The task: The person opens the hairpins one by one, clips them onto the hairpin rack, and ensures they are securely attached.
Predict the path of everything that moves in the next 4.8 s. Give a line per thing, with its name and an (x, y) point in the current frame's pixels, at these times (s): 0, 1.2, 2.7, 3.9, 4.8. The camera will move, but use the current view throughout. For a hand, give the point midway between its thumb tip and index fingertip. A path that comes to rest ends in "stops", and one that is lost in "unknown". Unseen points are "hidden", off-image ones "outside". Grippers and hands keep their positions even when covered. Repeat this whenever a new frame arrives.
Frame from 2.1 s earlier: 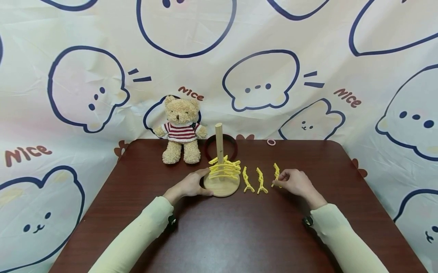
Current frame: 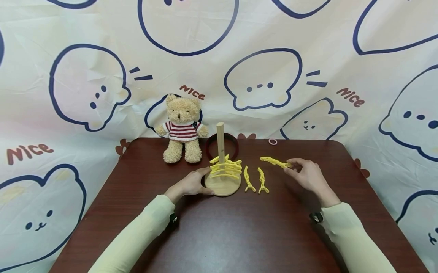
yellow hair clip: (275, 162) (249, 157) (228, 155) stops
right hand: (281, 166) (257, 162) (235, 158) (234, 157) (244, 164)

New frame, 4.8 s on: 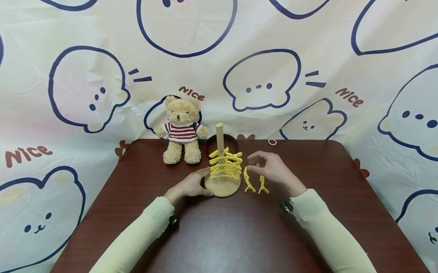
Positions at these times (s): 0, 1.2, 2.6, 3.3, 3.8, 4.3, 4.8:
yellow hair clip: (262, 182) (262, 181) (263, 177) (264, 173) (266, 165) (262, 157) (256, 150)
right hand: (243, 164) (260, 190) (266, 186) (269, 178) (271, 169) (269, 161) (264, 154)

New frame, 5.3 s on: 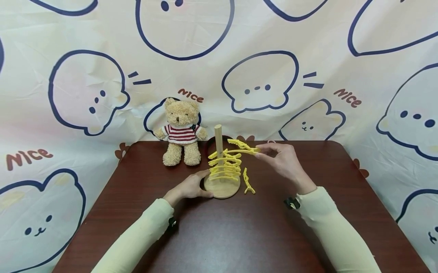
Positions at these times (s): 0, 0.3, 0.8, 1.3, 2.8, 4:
yellow hair clip: (243, 148) (236, 147) (227, 147) stops
right hand: (251, 152) (243, 152) (234, 151) (231, 151) (241, 153) (245, 191)

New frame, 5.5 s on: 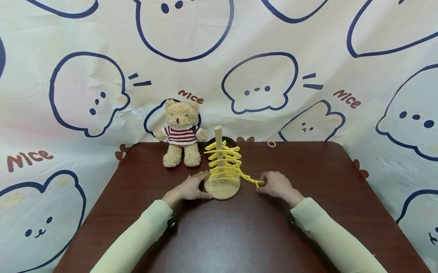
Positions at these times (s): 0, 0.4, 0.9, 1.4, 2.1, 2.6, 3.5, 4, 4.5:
yellow hair clip: (251, 180) (255, 175) (261, 164) (261, 152) (256, 144) (240, 143) (225, 143) stops
right hand: (255, 187) (259, 179) (267, 166) (269, 156) (266, 147) (251, 146) (235, 144) stops

